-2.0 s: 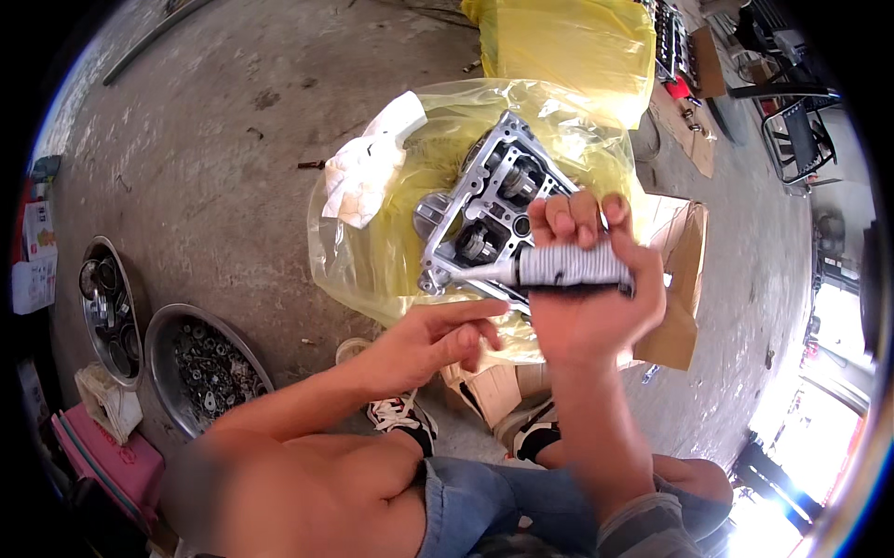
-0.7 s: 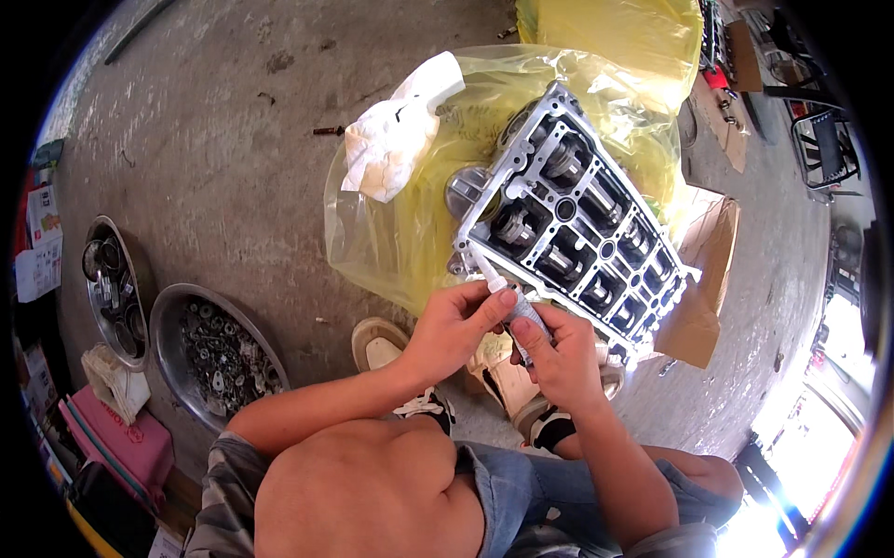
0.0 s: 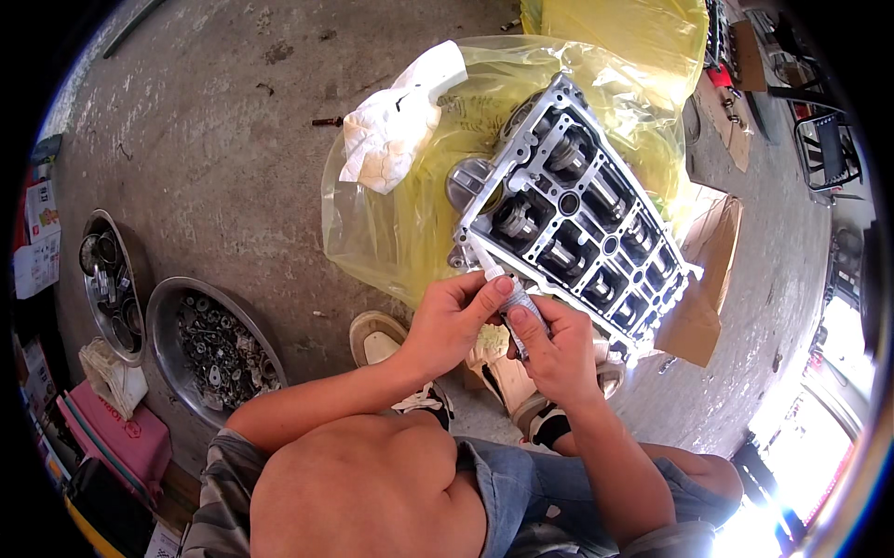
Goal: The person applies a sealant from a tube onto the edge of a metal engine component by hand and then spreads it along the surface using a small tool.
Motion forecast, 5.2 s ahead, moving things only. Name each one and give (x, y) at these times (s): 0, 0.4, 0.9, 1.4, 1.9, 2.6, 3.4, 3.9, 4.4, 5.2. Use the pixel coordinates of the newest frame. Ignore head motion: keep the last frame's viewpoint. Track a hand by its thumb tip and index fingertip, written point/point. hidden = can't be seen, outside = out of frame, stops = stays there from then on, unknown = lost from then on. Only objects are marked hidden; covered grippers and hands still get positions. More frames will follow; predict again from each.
sealant tube with white nozzle: (513, 296) (513, 297) (514, 297) (513, 297) (516, 298) (524, 303) (530, 308) (535, 311) (537, 313) (544, 319)
left hand: (507, 283)/(512, 300) (506, 282)/(513, 302) (506, 282)/(509, 305) (507, 284)/(510, 306) (511, 285)/(512, 311) (518, 289)/(519, 315) (520, 294)/(521, 319) (529, 298)/(525, 325) (530, 301)/(527, 326) (540, 304)/(534, 330)
right hand: (512, 310)/(503, 314) (512, 310)/(509, 324) (513, 310)/(509, 324) (513, 312)/(507, 322) (516, 313)/(509, 323) (523, 316)/(516, 328) (530, 322)/(522, 334) (535, 324)/(526, 337) (537, 327)/(527, 335) (544, 331)/(535, 345)

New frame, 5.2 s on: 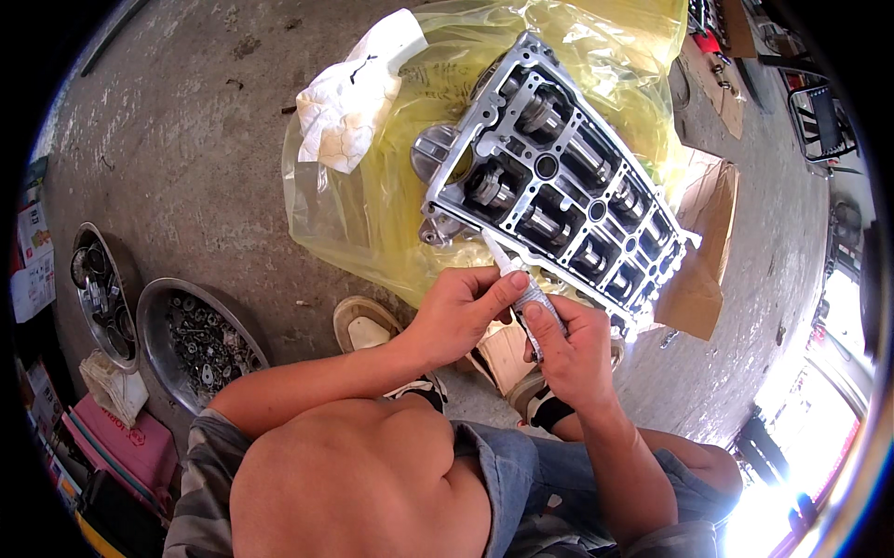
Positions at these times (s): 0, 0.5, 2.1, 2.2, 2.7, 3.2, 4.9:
sealant tube with white nozzle: (528, 293) (534, 295) (542, 303) (542, 303) (546, 305) (550, 307) (556, 313)
left hand: (522, 276)/(519, 306) (528, 279)/(521, 309) (539, 285)/(529, 316) (540, 286)/(529, 316) (544, 289)/(530, 320) (548, 290)/(534, 321) (553, 299)/(537, 328)
right hand: (529, 306)/(521, 322) (535, 307)/(530, 325) (544, 314)/(538, 335) (544, 314)/(539, 335) (547, 317)/(542, 338) (551, 317)/(544, 337) unknown

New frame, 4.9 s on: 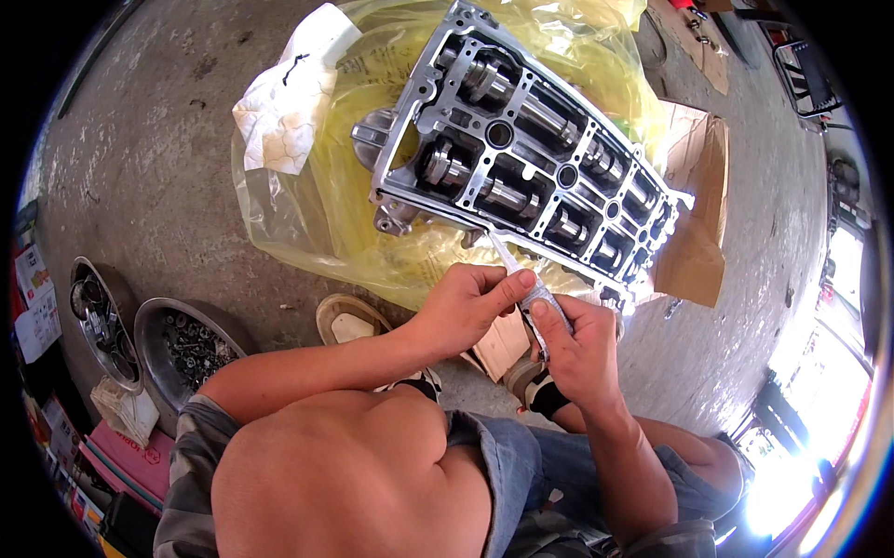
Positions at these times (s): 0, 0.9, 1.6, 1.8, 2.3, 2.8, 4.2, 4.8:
sealant tube with white nozzle: (535, 292) (538, 297) (543, 300) (544, 301) (550, 299) (555, 301) (565, 307) (568, 309)
left hand: (528, 277)/(517, 310) (534, 283)/(514, 316) (540, 285)/(517, 319) (538, 287)/(522, 317) (546, 285)/(527, 315) (550, 288)/(530, 314) (563, 294)/(540, 322) (567, 297)/(542, 320)

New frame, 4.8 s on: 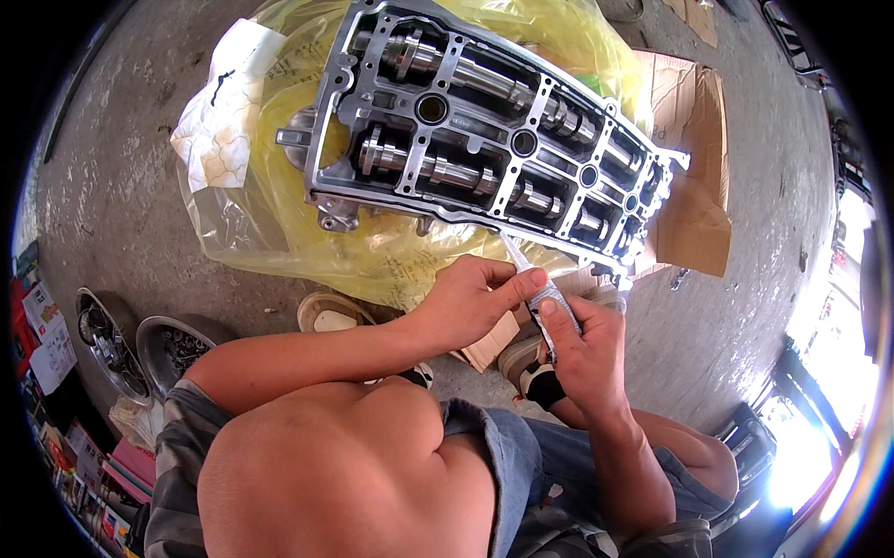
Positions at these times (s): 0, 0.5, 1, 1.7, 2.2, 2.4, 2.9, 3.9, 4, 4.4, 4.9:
sealant tube with white nozzle: (545, 292) (549, 293) (554, 295) (560, 296) (565, 297) (564, 297) (568, 300) (577, 304) stops
left hand: (540, 279)/(519, 305) (544, 280)/(522, 303) (551, 283)/(529, 302) (557, 285)/(535, 301) (560, 287)/(534, 306) (558, 287)/(534, 307) (560, 291)/(538, 308) (573, 295)/(551, 305) (573, 295)/(551, 305) (576, 296)/(553, 304) (581, 299)/(558, 303)
right hand: (546, 302)/(540, 326) (550, 304)/(545, 329) (556, 306)/(550, 329) (562, 307)/(556, 331) (568, 306)/(559, 328) (569, 307)/(560, 327) (572, 310)/(562, 329) (582, 312)/(571, 330) (583, 312)/(571, 330) (587, 313)/(575, 330) (589, 315)/(578, 334)

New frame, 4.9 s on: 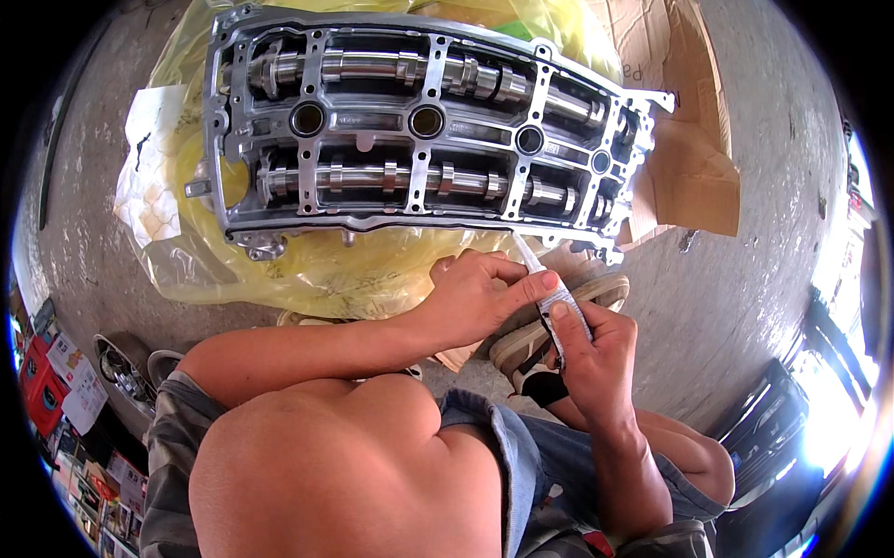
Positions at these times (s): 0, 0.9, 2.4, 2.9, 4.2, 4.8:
sealant tube with white nozzle: (555, 293) (553, 296) (667, 254) (678, 259) (661, 284) (737, 270)
left hand: (548, 287)/(530, 290) (548, 289)/(530, 292) (435, 185)/(506, 204) (485, 42)/(501, 29) (693, 284)/(676, 273) (700, 330)/(694, 306)
right hand: (556, 307)/(548, 328) (556, 307)/(547, 326) (657, 268)/(651, 250) (670, 275)/(668, 252) (649, 353)/(639, 348) (720, 329)/(690, 318)

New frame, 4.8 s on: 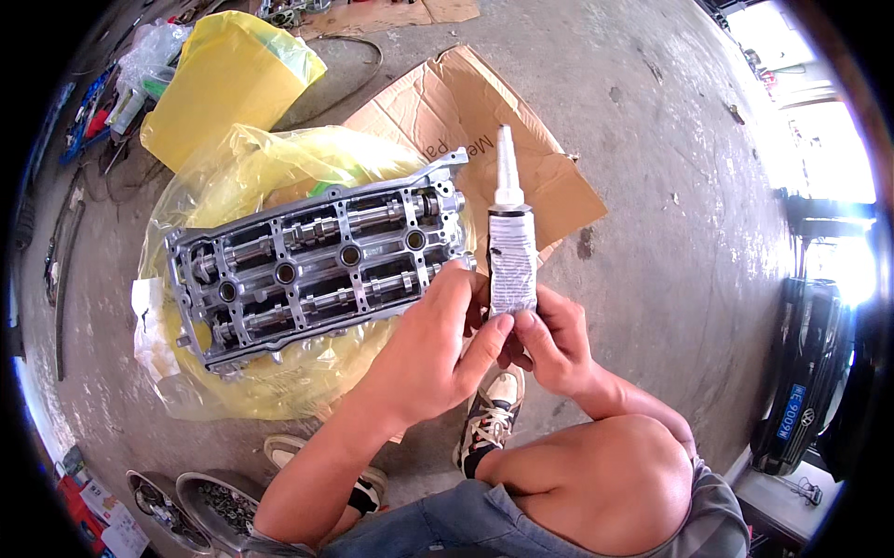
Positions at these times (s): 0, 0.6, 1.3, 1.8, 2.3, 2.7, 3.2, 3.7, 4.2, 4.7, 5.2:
sealant tube with white nozzle: (511, 248) (504, 269) (528, 283) (524, 287) (521, 282) (549, 286) (506, 279) (447, 286) (456, 313) (507, 277) (460, 333)
left hand: (499, 316)/(485, 301) (481, 322)/(485, 316) (498, 340)/(488, 344) (500, 338)/(492, 336) (509, 351)/(491, 335) (510, 319)/(505, 313) (496, 317)/(483, 303) (445, 276)/(465, 257) (462, 278)/(498, 292) (475, 265)/(500, 234) (451, 327)/(461, 306)
right hand: (523, 304)/(498, 312) (505, 325)/(486, 338) (503, 341)/(494, 331) (506, 343)/(492, 342) (535, 297)/(499, 317) (523, 319)/(513, 307) (501, 318)/(517, 308) (497, 339)/(499, 312) (510, 354)/(491, 348) (578, 300)/(501, 244) (487, 341)/(467, 325)

